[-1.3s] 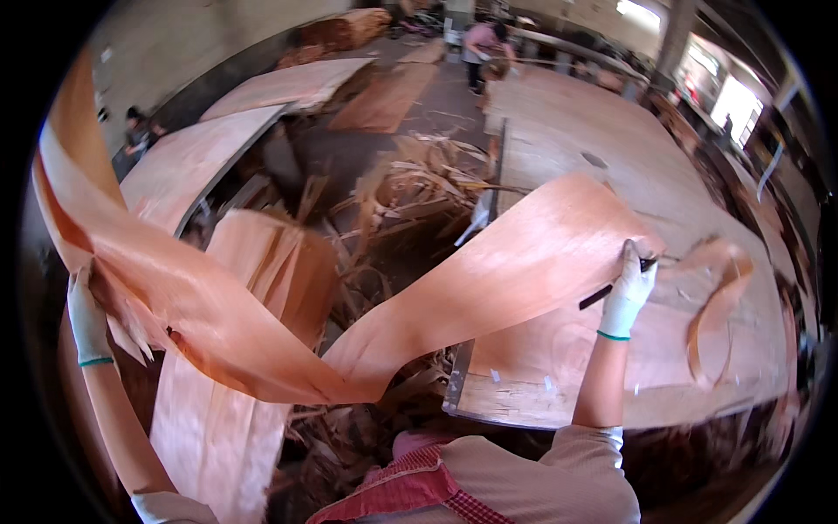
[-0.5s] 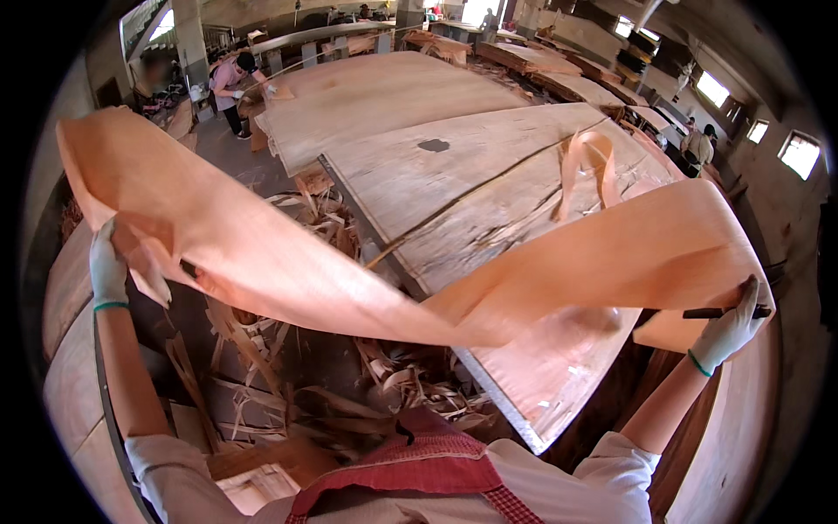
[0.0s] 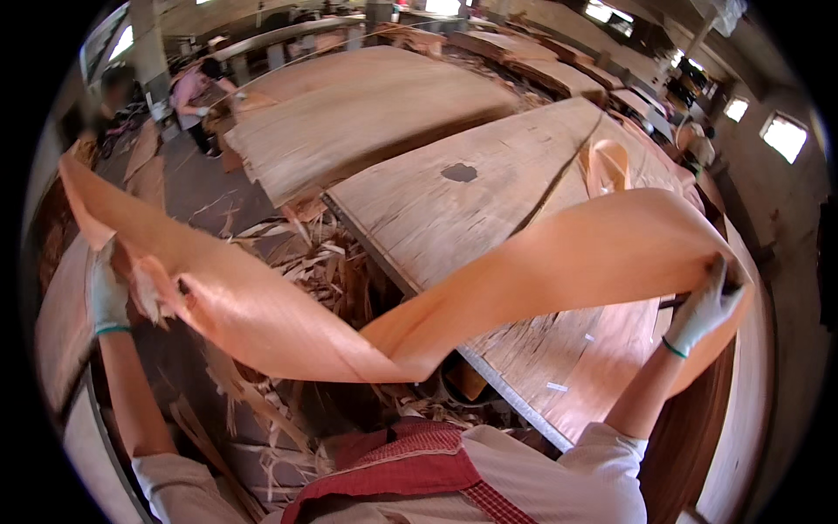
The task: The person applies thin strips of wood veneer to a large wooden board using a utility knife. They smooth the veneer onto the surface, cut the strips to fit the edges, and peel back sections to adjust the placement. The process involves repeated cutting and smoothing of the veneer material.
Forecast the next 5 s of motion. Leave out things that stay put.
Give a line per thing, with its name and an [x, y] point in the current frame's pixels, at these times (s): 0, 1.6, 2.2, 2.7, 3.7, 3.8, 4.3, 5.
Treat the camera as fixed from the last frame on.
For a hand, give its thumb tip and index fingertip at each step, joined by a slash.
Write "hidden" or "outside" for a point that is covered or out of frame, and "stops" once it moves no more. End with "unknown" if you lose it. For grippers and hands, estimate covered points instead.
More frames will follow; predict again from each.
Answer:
black utility knife: [694, 297] [483, 203] [448, 201] [432, 171] hidden hidden [457, 145] [465, 148]
long wide veneer strip: [386, 356] [391, 65] [450, 70] [522, 87] [550, 133] [553, 122] [572, 115] [540, 133]
left hand: [108, 249]/[114, 236] [414, 15]/[421, 14] [485, 26]/[494, 30] [551, 59]/[558, 66] [583, 132]/[582, 137] [590, 122]/[588, 124] [597, 101]/[594, 103] [579, 109]/[578, 117]
right hand: [725, 260]/[727, 257] [524, 157]/[535, 175] [464, 170]/[483, 187] [462, 144]/[472, 166] [449, 114]/[443, 134] [473, 148]/[472, 167] [498, 148]/[494, 160] [485, 157]/[477, 165]

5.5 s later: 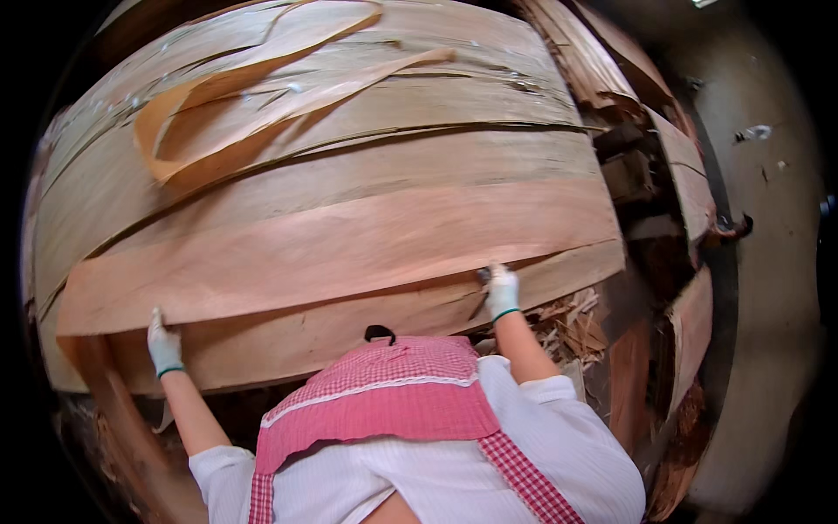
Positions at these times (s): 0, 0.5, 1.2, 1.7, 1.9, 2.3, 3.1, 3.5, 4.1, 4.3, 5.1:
black utility knife: [483, 283] [508, 290] [501, 283] [497, 284] [536, 306] [410, 266] [173, 298] [228, 321] [385, 298] [451, 284] [586, 226]
long wide veneer strip: [340, 249] [319, 257] [366, 256] [345, 258] [343, 259] [310, 241] [356, 284] stops
left hand: [161, 314]/[159, 307] [170, 324]/[171, 329] [163, 327]/[164, 327] [160, 326]/[164, 331] [159, 333]/[160, 338] [352, 267]/[334, 246] [130, 307]/[118, 299] [128, 319]/[119, 308] [329, 265]/[327, 242] [396, 260]/[396, 239] [478, 251]/[476, 235]
right hand: [489, 260]/[488, 265] [511, 263]/[511, 267] [484, 277]/[487, 283] [491, 281]/[489, 283] [523, 296]/[519, 304] [420, 275]/[419, 262] [181, 306]/[185, 299] [236, 328]/[239, 321] [407, 297]/[410, 292] [466, 287]/[468, 282] [587, 231]/[585, 226]

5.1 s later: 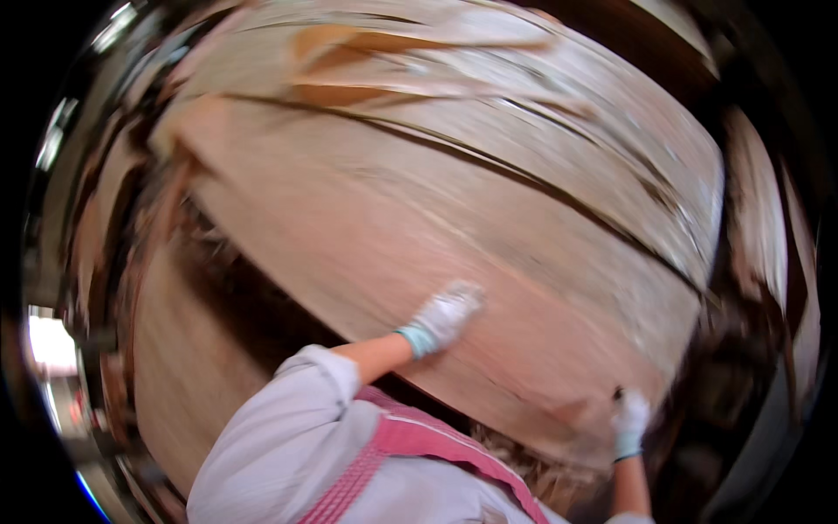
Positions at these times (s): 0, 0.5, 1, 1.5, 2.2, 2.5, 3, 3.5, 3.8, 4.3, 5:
black utility knife: [618, 396] [524, 366] [265, 133] [288, 152] [415, 223] [494, 272] [614, 366] [606, 450] [674, 384] [630, 491] [489, 436]
narrow veneer offcut: hidden hidden hidden hidden hidden hidden hidden [664, 385] [664, 385] [640, 414] [518, 326]
left hand: [467, 313]/[481, 299] [288, 168]/[279, 158] [237, 149]/[231, 135] [240, 153]/[234, 136] [342, 196]/[347, 180] [432, 244]/[438, 226] [569, 348]/[583, 329] [591, 406]/[607, 393] [592, 407]/[609, 392] [593, 406]/[608, 392] [469, 376]/[482, 367]
right hand: [614, 401]/[617, 395] [521, 367]/[523, 353] [269, 137]/[276, 135] [287, 154]/[293, 153] [424, 234]/[434, 233] [500, 283]/[507, 281] [618, 378]/[622, 378] [606, 450]/[611, 450] [663, 384]/[673, 380] [629, 479]/[639, 478] [466, 440]/[476, 423]

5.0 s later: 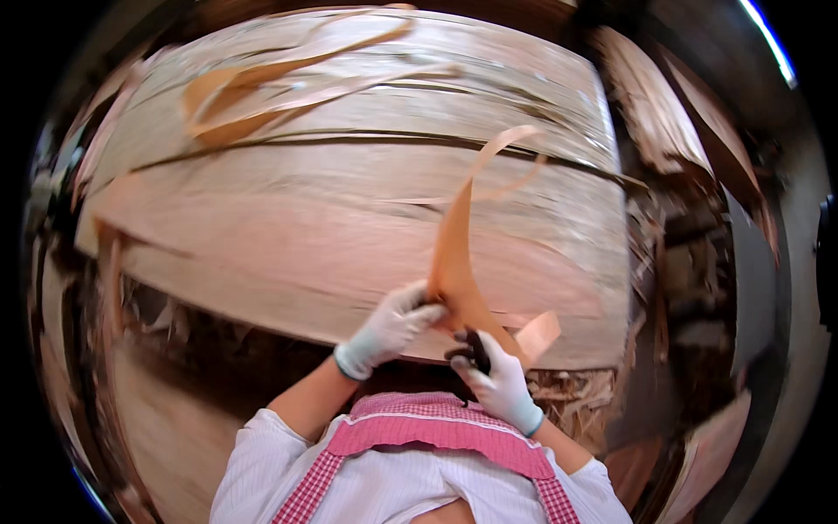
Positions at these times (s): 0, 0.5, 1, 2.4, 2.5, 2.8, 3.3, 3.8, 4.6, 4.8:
black utility knife: [477, 351] [339, 296] [274, 227] [276, 233] [271, 206] outside outside [592, 38] [723, 70] [790, 180]
forked veneer offcut with knot: hidden hidden hidden hidden hidden outside [403, 34] [430, 91] [512, 77] [547, 85]
narrow veneer offcut: [456, 249] [160, 341] [199, 249] hidden hidden hidden hidden hidden hidden hidden
left hand: [430, 303]/[439, 294] [164, 406]/[162, 402] [128, 338]/[129, 335] unknown
right hand: [457, 363]/[458, 345] [337, 311]/[334, 309] [270, 235]/[284, 234] [276, 236]/[287, 236] [275, 212]/[283, 214] outside outside [589, 43]/[598, 36] [712, 73]/[722, 69] [775, 176]/[782, 178]

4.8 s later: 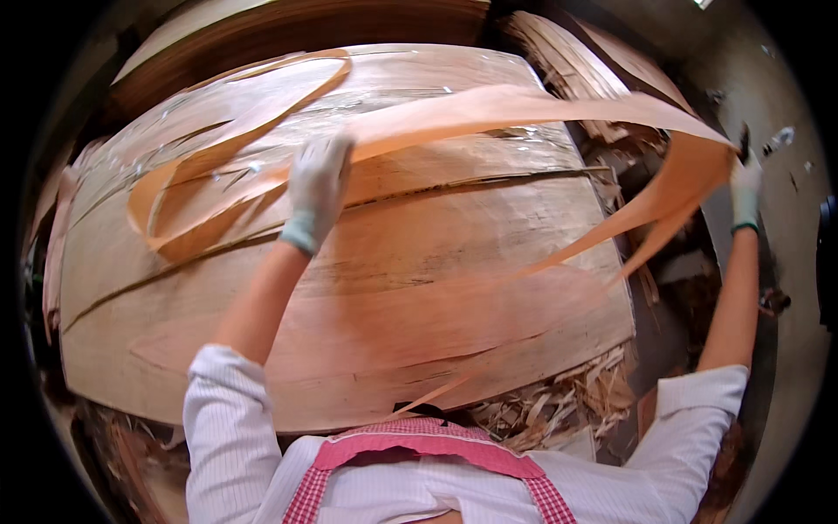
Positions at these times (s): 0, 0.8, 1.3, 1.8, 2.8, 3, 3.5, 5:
black utility knife: [744, 143] [764, 116] [620, 124] [556, 182] [395, 229] [288, 231] [191, 221] [513, 268]
curled tapered veneer strip: [151, 203] [151, 203] [151, 203] [147, 228] hidden hidden [174, 465] [322, 282]
forked veneer offcut with knot: [504, 107] [575, 79] [438, 105] [391, 97] stops
right hand: [731, 144]/[736, 141] [755, 113]/[759, 106] [622, 125]/[620, 113] [559, 193]/[550, 176] [377, 241]/[383, 247] [256, 211]/[268, 233] [176, 194]/[179, 195] [502, 247]/[500, 256]

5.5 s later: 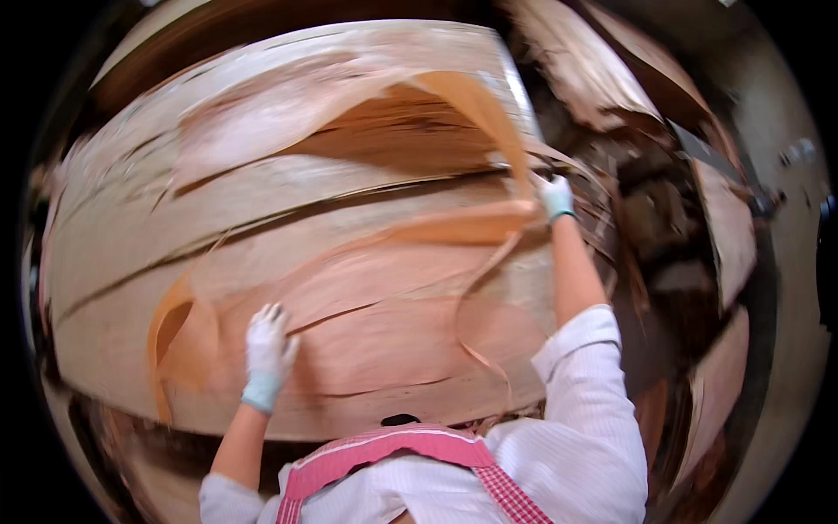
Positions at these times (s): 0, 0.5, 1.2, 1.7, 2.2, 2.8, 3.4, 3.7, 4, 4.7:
black utility knife: [547, 181] [567, 98] [464, 232] [413, 245] [502, 298] [670, 300] [568, 220] [561, 204] [643, 127] [584, 224]
curled tapered veneer strip: [314, 275] [296, 300] [265, 371] [315, 360] [317, 364] [474, 338] [458, 243] stops
forked veneer offcut with knot: [327, 102] [327, 102] [327, 102] [327, 102] [327, 102] [327, 102] [327, 102] [327, 102] [397, 120] [440, 126]
left hand: [287, 340]/[279, 318] [302, 338]/[291, 315] [95, 404]/[92, 404] [261, 384]/[237, 351] [262, 396]/[258, 386] [353, 331]/[348, 334] [446, 226]/[448, 209] [505, 249]/[503, 234] [510, 251]/[506, 231] [540, 247]/[540, 234]
right hand: [527, 174]/[541, 182] [563, 100]/[565, 78] [460, 241]/[451, 221] [430, 258]/[411, 236] [500, 297]/[496, 285] [668, 308]/[671, 292] [571, 230]/[572, 221] [559, 202]/[565, 202] [638, 138]/[647, 128] [583, 229]/[584, 231]

